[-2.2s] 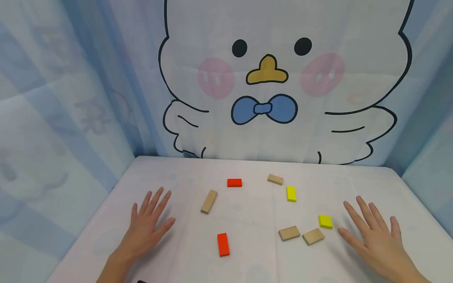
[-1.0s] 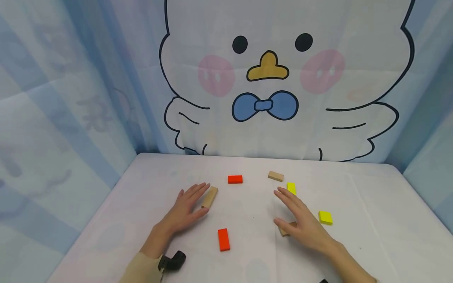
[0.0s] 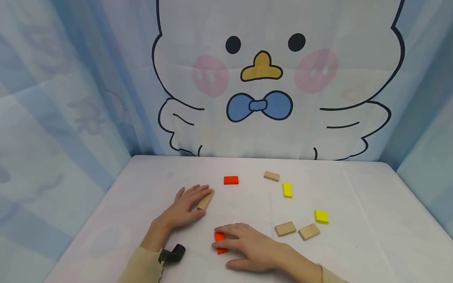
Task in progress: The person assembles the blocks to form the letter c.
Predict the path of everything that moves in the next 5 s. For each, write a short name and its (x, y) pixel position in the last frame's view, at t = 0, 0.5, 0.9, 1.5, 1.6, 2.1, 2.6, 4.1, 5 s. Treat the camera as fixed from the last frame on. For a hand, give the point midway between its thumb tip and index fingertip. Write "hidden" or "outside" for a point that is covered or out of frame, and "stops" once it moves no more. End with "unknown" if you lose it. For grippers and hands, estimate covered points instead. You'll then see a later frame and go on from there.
long wooden block: (206, 200) (218, 199) (222, 198) (223, 197) (223, 197) (224, 198) (225, 198) (228, 199) hidden
red rectangular block: (220, 242) (227, 238) (229, 236) (229, 233) (229, 232) (230, 228) (236, 219) (232, 221) (230, 222)
left hand: (211, 199) (224, 198) (228, 197) (225, 196) (228, 195) stops
right hand: (221, 253) (227, 246) (229, 243) (229, 235) (231, 233) (233, 228) (237, 221) (235, 224) (234, 226)

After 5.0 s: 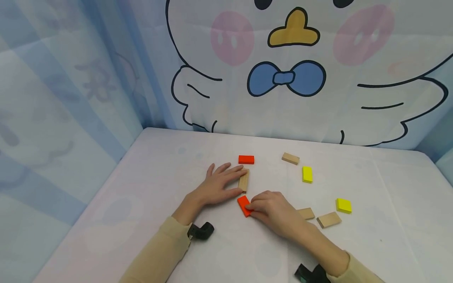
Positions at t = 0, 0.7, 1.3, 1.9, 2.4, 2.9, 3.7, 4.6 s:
wooden rectangular block: (306, 214) (306, 214) (306, 214) (306, 214) (304, 215) (298, 213) (266, 218) (264, 222)
right hand: (250, 211) (249, 209) (253, 205) (282, 196) (300, 213) (295, 213) (266, 219) (263, 224)

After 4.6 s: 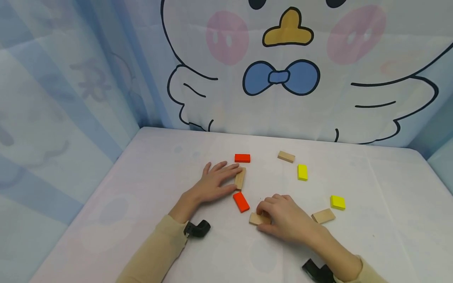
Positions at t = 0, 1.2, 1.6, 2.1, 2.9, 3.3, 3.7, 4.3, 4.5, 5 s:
wooden rectangular block: (323, 216) (323, 216) (323, 216) (323, 216) (323, 216) (323, 216) (323, 216) (319, 214) (311, 213) (290, 215)
right hand: (259, 221) (257, 221) (262, 221) (264, 223) (278, 206) (298, 204) (311, 210) (316, 216) (309, 215) (289, 216)

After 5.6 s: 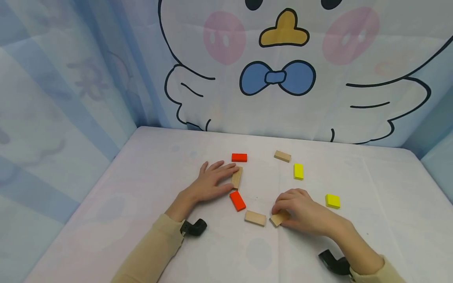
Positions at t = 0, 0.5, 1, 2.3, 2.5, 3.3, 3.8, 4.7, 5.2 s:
yellow square block: (333, 201) (333, 201) (333, 201) (333, 201) (333, 201) (319, 196) (301, 200) (293, 202) (293, 202)
right hand: (277, 219) (278, 219) (280, 215) (322, 194) (326, 198) (316, 196) (298, 200) (290, 203) (291, 203)

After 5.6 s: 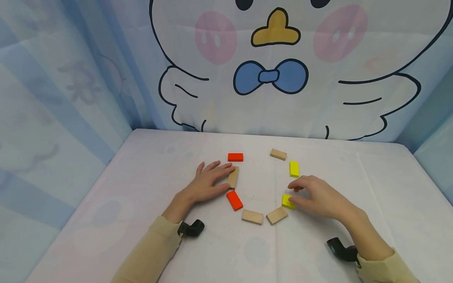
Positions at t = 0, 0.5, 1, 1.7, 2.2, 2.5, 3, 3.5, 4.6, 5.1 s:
right hand: (290, 195) (296, 183) (294, 165) (259, 151) (238, 154) (236, 157) (243, 159) stops

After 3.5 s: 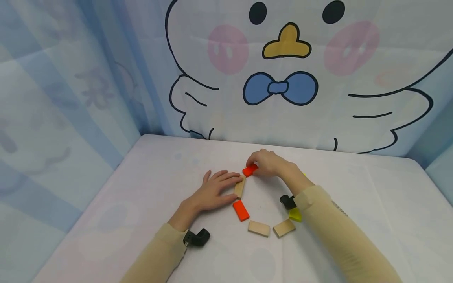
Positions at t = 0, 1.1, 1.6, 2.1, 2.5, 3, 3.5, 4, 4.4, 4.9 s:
wooden rectangular block: hidden hidden hidden hidden hidden (284, 165) (281, 165) (271, 167) (267, 168) (267, 168)
right hand: (251, 170) (251, 169) (251, 168) (259, 160) (273, 158) (285, 164) (282, 166) (272, 167) (268, 169) (268, 169)

